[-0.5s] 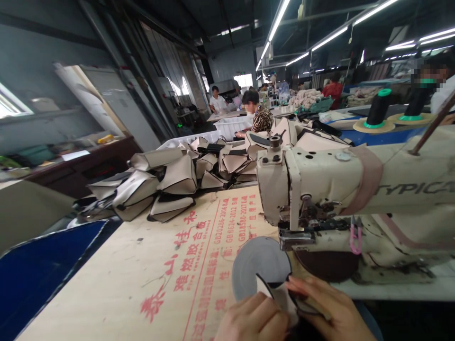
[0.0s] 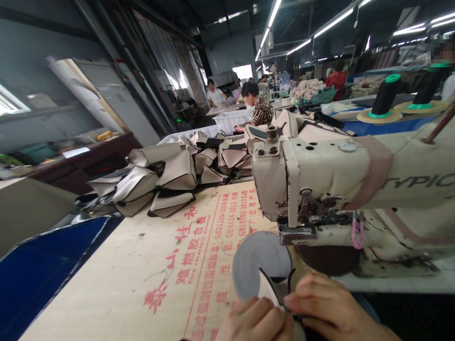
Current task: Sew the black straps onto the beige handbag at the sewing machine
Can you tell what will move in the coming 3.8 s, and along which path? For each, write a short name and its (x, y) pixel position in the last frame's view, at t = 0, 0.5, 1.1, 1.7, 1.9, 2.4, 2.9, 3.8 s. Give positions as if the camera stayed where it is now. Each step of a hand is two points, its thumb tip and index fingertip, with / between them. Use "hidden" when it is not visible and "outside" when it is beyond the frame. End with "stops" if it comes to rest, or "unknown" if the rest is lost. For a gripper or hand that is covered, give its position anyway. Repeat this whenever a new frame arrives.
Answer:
beige handbag with black flap and buckle strap: (281, 305) (284, 315) (288, 328) (279, 340) (278, 336) (282, 337) (287, 333) (266, 337)
right hand: (300, 328)/(287, 314) (295, 325)/(285, 311) (294, 324)/(297, 320) (293, 308)/(293, 297) (295, 308)/(289, 302) (294, 297)/(288, 296) (294, 294)/(289, 295) (294, 278)/(291, 281)

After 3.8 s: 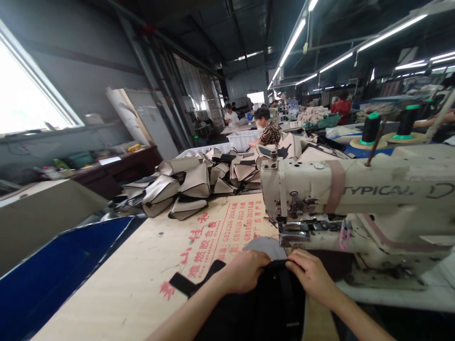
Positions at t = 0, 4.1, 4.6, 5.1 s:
beige handbag with black flap and buckle strap: (263, 305) (228, 237) (230, 233) (229, 241)
left hand: (261, 275)/(275, 275) (276, 231)/(270, 239) (273, 228)/(277, 230) (272, 240)/(274, 232)
right hand: (288, 264)/(286, 269) (283, 238)/(276, 239) unknown

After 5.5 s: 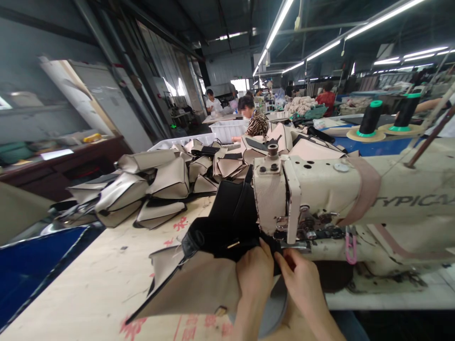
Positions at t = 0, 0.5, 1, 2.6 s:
beige handbag with black flap and buckle strap: (210, 260) (212, 256) (210, 256) (212, 251)
right hand: (277, 254)/(279, 262) (279, 250)/(278, 267) (277, 251)/(279, 267) (275, 264)/(282, 284)

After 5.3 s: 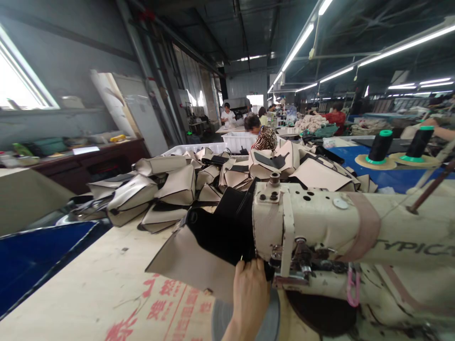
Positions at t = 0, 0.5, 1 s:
beige handbag with black flap and buckle strap: (212, 246) (207, 247) (132, 322)
left hand: (262, 276)/(264, 271) (241, 265)/(246, 263) (198, 307)/(209, 289)

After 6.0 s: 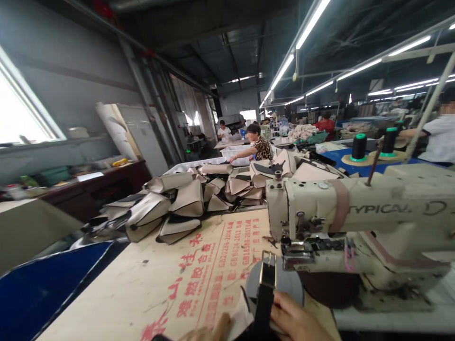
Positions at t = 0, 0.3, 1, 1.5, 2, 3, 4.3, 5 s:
beige handbag with black flap and buckle strap: (249, 320) (270, 308) (271, 298) (284, 334) (282, 316) (283, 321) (279, 306) (261, 322)

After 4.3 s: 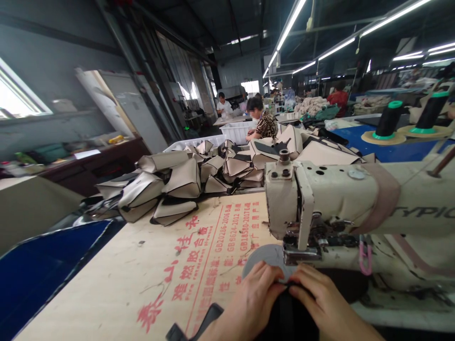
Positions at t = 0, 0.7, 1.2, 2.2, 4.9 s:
beige handbag with black flap and buckle strap: (277, 320) (255, 335) (272, 330) (270, 324) (233, 242)
left hand: (279, 285)/(285, 288) (254, 297)/(279, 292) (282, 279)/(289, 278) (278, 283)/(284, 278) (275, 243)/(278, 249)
right hand: (291, 288)/(287, 293) (290, 280)/(289, 291) (295, 280)/(290, 274) (293, 277)/(288, 282) (286, 258)/(279, 253)

